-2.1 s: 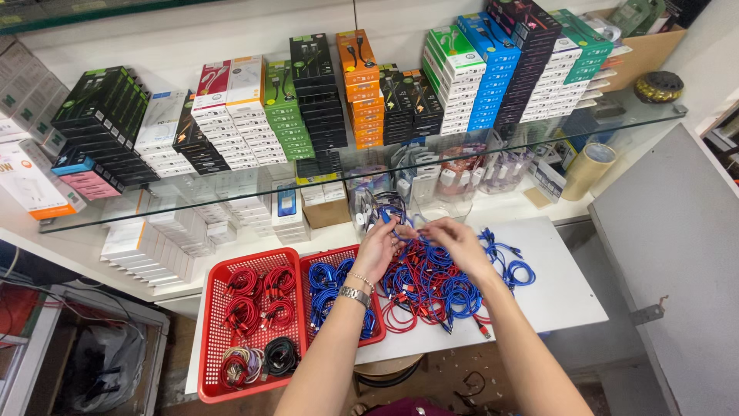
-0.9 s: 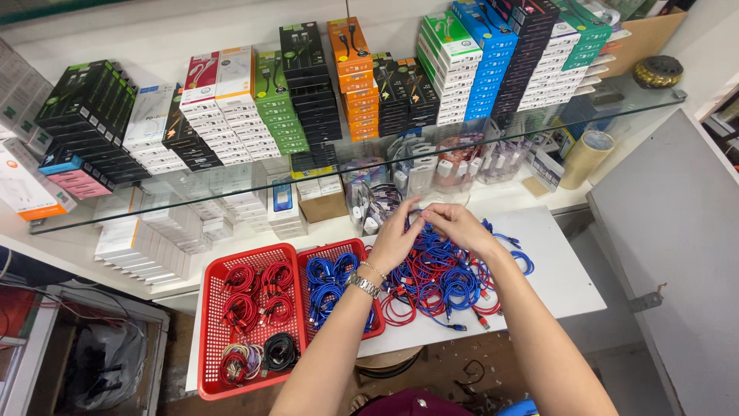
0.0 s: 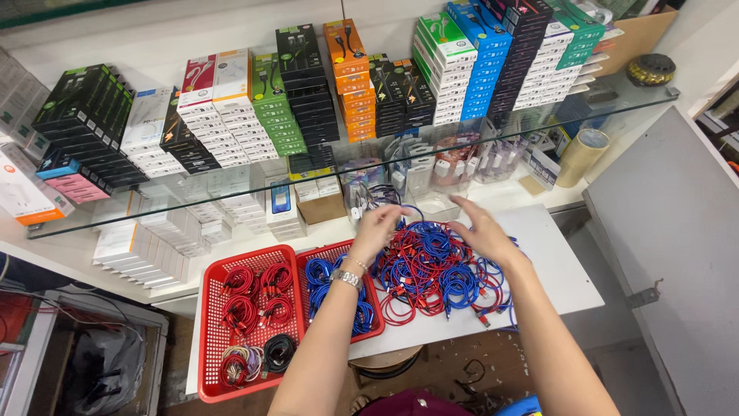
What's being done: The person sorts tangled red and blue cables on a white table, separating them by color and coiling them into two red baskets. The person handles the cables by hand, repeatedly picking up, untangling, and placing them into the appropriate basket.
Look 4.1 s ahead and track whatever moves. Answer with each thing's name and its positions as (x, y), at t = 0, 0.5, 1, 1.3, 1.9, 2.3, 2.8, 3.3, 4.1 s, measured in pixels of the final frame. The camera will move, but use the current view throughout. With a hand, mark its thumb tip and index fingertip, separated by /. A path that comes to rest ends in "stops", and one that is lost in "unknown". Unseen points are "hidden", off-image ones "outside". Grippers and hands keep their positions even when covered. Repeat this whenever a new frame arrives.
blue braided cable: (404, 211) (416, 225) (402, 209) (380, 222) (412, 230) (393, 229) (394, 219) (411, 236) (408, 242)
left hand: (395, 209)/(406, 214) (408, 224)/(414, 233) (381, 210)/(391, 220) (384, 207)/(394, 212) (400, 221)/(410, 229) (394, 223)/(399, 231) (379, 207)/(394, 210) (404, 232)/(411, 249) (415, 239)/(412, 258)
right hand: (451, 223)/(453, 198) (433, 224)/(432, 215) (459, 215)/(455, 219) (392, 283)/(392, 297) (431, 228)/(427, 231) (413, 241)/(403, 252) (413, 243)/(408, 252) (429, 218)/(424, 228) (427, 234)/(422, 242)

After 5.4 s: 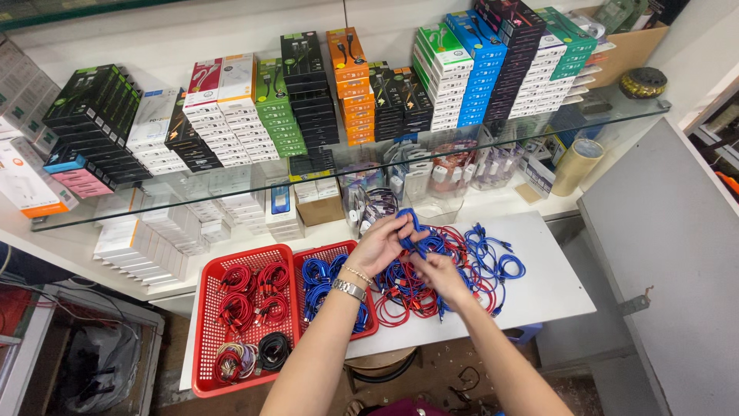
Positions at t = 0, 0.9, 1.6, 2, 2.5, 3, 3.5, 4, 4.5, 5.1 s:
blue braided cable: (410, 228) (415, 236) (407, 237) (387, 236) (343, 241) (336, 240) (343, 236) (327, 250) (326, 267) (336, 268)
left hand: (405, 218)/(407, 228) (416, 239)/(414, 227) (399, 241)/(397, 232) (379, 238)/(384, 229) (338, 239)/(339, 232) (332, 237)/(326, 237) (342, 249)/(339, 233) (318, 256)/(312, 248) (313, 280)/(313, 264) (367, 255)/(361, 247)
right hand: (411, 257)/(404, 264) (429, 232)/(424, 225) (413, 240)/(415, 232) (409, 237)/(398, 233) (363, 255)/(356, 247) (356, 244)/(352, 240) (354, 238)/(354, 232) (336, 248)/(338, 237) (339, 267)/(339, 257) (385, 248)/(385, 242)

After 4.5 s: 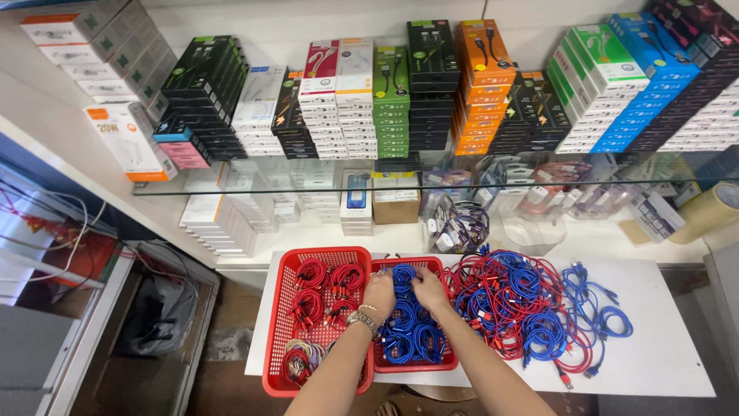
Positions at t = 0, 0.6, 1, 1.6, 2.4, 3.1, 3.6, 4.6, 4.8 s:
blue braided cable: (403, 278) (422, 286) stops
red braided cable: hidden (466, 272) (479, 287) (559, 244) (462, 299) (505, 249) (470, 245) (527, 277) (522, 280)
left hand: (386, 288)/(389, 271) (454, 279)/(449, 269) (470, 284)/(469, 279) (522, 284)/(521, 293) (496, 257)/(508, 266) (462, 261)/(470, 269) (404, 233)/(415, 233) (496, 266)/(494, 273) (522, 289)/(510, 285)
right hand: (414, 279)/(415, 267) (471, 272)/(470, 265) (487, 292)/(483, 280) (610, 218)/(608, 203) (503, 312)/(493, 315) (571, 238)/(560, 237) (632, 273)/(618, 272) (588, 286)/(577, 290) (550, 286)/(540, 276)

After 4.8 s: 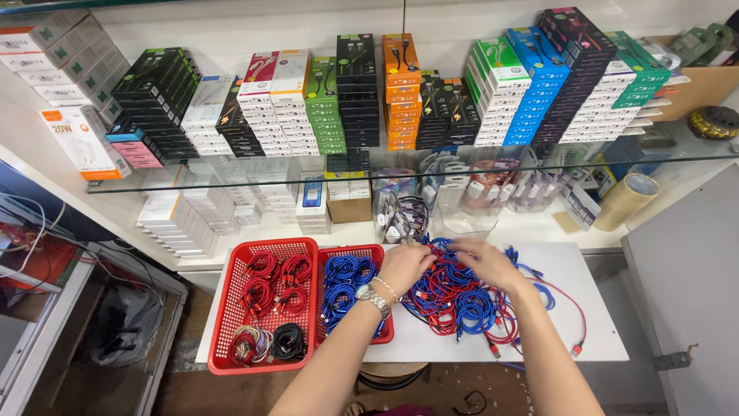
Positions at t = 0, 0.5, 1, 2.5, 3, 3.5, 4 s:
red braided cable: (436, 252) (440, 252) (431, 235) (420, 254) (410, 229) (426, 255) (410, 231)
left hand: (434, 258)/(426, 257) (438, 257)/(429, 252) (409, 230)/(418, 241) (418, 257)/(412, 275) (401, 212)/(413, 213) (422, 265)/(413, 275) (377, 222)/(383, 232)
right hand: (459, 255)/(453, 248) (459, 255)/(454, 248) (450, 245)/(441, 252) (437, 263)/(430, 265) (426, 269)/(419, 271) (451, 260)/(450, 259) (471, 243)/(456, 246)

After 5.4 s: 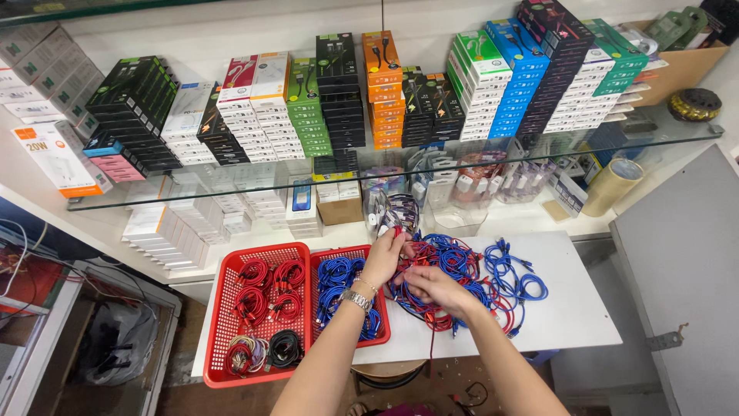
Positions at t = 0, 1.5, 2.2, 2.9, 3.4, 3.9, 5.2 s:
red braided cable: (403, 245) (424, 243) (409, 264) (409, 252) (410, 254) (401, 250) (288, 289)
left hand: (403, 234)/(409, 241) (418, 231)/(427, 243) (416, 249)/(419, 273) (399, 251)/(396, 245) (404, 250)/(411, 246) (395, 246)/(396, 241) (280, 296)/(276, 288)
right hand: (407, 278)/(399, 286) (438, 258)/(432, 266) (415, 269)/(412, 255) (427, 254)/(428, 246) (425, 260)/(418, 244) (417, 269)/(412, 258) (298, 295)/(301, 277)

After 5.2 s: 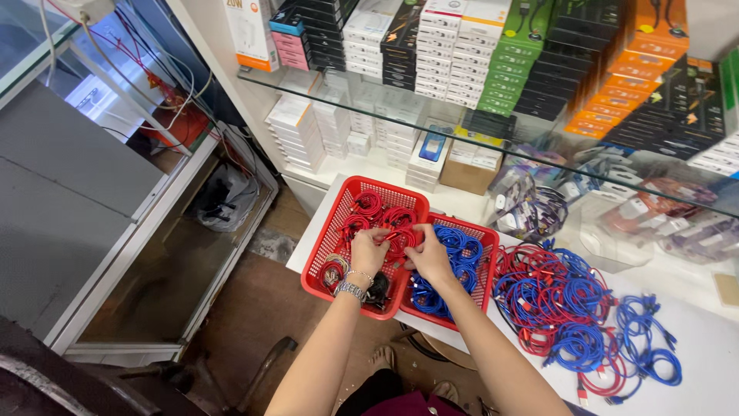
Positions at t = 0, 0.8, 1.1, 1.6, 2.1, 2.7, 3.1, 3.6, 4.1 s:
red braided cable: (400, 240) (386, 239) (384, 249) stops
blue braided cable: (581, 300) (581, 300) (581, 300) (581, 300) (576, 303) (566, 291) (611, 306) (587, 298) (576, 297)
left hand: (388, 243)/(387, 232) (371, 239)/(375, 232) (381, 228)/(378, 224) (465, 240)/(461, 235) (537, 295)/(540, 290) (558, 288)/(553, 294) (548, 268)/(543, 278) (575, 293)/(569, 294) (517, 253)/(516, 259)
right hand: (406, 251)/(414, 235) (397, 247)/(400, 238) (400, 234)/(403, 231) (464, 242)/(465, 238) (555, 305)/(571, 292) (566, 300)/(569, 299) (643, 309)/(634, 309) (588, 319)/(595, 293) (682, 333)/(679, 321)

